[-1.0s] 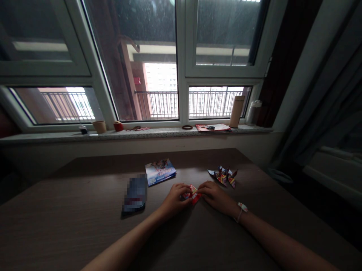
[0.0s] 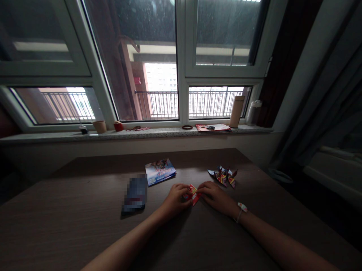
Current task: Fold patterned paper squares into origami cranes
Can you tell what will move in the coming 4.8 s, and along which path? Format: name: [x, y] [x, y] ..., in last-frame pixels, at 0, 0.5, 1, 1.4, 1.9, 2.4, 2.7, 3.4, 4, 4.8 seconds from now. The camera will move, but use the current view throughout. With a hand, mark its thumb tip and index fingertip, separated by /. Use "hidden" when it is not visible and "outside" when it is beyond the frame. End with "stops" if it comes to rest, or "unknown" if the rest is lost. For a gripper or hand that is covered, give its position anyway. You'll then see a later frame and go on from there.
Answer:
left hand: [193, 202]/[194, 196] [193, 202]/[194, 196] [191, 200]/[192, 194] [190, 200]/[192, 192] [191, 200]/[192, 186] stops
right hand: [202, 195]/[196, 194] [199, 198]/[195, 197] [198, 206]/[195, 207] [197, 208]/[193, 207] [197, 208]/[194, 206] [197, 196]/[191, 187] [197, 196]/[191, 186] [198, 195]/[194, 187] [202, 199]/[200, 195] [197, 198]/[192, 195]

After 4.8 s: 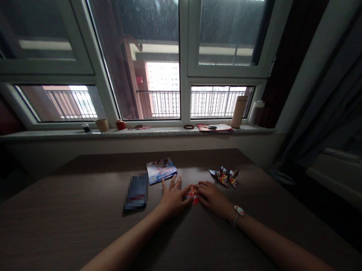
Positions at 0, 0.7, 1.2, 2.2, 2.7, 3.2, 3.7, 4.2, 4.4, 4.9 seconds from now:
left hand: [194, 197]/[192, 184] [190, 199]/[191, 189] [191, 201]/[189, 195] [188, 194]/[192, 185] [188, 194]/[191, 185] [188, 193]/[191, 185] [188, 193]/[190, 186] [189, 193]/[190, 188] [189, 193]/[189, 189] [188, 194]/[189, 192]

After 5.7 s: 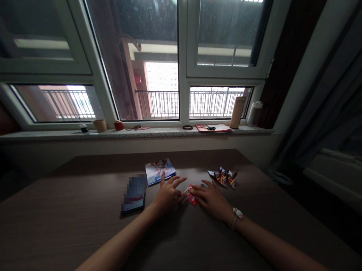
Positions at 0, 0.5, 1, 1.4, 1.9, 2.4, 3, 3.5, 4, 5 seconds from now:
red and white patterned folded paper: [192, 196] [192, 195] [193, 196] [193, 196] [193, 196] [193, 198] [193, 199] [196, 193] [201, 182] [194, 196]
left hand: [186, 195]/[181, 201] [184, 195]/[186, 190] [186, 196]/[189, 189] [188, 197]/[191, 186] [188, 196]/[190, 187] [187, 196]/[186, 193] [186, 198]/[186, 191] [185, 194]/[188, 183] [185, 193]/[188, 183] [188, 196]/[187, 194]
right hand: [196, 199]/[189, 192] [197, 198]/[191, 187] [197, 198]/[192, 187] [196, 199]/[192, 186] [197, 197]/[201, 195] [199, 197]/[201, 193] [199, 198]/[196, 189] [204, 188]/[202, 186] [208, 184]/[205, 183] [200, 198]/[194, 197]

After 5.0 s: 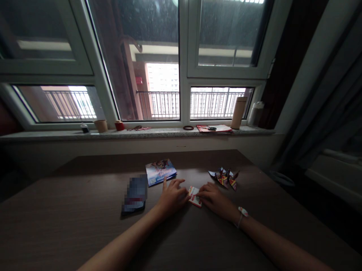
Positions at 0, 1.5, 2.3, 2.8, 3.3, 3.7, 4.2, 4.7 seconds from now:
left hand: [189, 197]/[188, 195] [190, 199]/[192, 189] [191, 200]/[192, 189] [191, 199]/[192, 188] [191, 199]/[191, 191] [189, 200]/[189, 199] [188, 200]/[186, 203] [187, 199]/[184, 199]
right hand: [201, 199]/[195, 198] [201, 196]/[198, 194] [202, 197]/[205, 196] [199, 201]/[193, 196] stops

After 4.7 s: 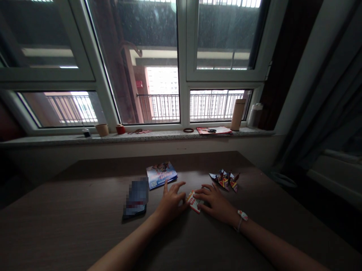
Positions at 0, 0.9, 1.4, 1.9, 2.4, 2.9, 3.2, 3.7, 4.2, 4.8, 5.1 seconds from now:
left hand: [188, 201]/[185, 202] [190, 201]/[191, 199] [188, 202]/[186, 205] [187, 202]/[184, 208] [188, 202]/[190, 196] [189, 203]/[191, 196] [188, 203]/[191, 196] [193, 211]/[190, 197] [194, 211]/[194, 196] stops
right hand: [198, 207]/[192, 198] [198, 206]/[193, 199] [198, 207]/[194, 199] [198, 206]/[193, 199] [198, 207]/[192, 197] [203, 197]/[197, 193] [208, 197]/[198, 195] [207, 198]/[199, 197] [202, 197]/[198, 197] [199, 195]/[199, 196] [199, 195]/[198, 195]

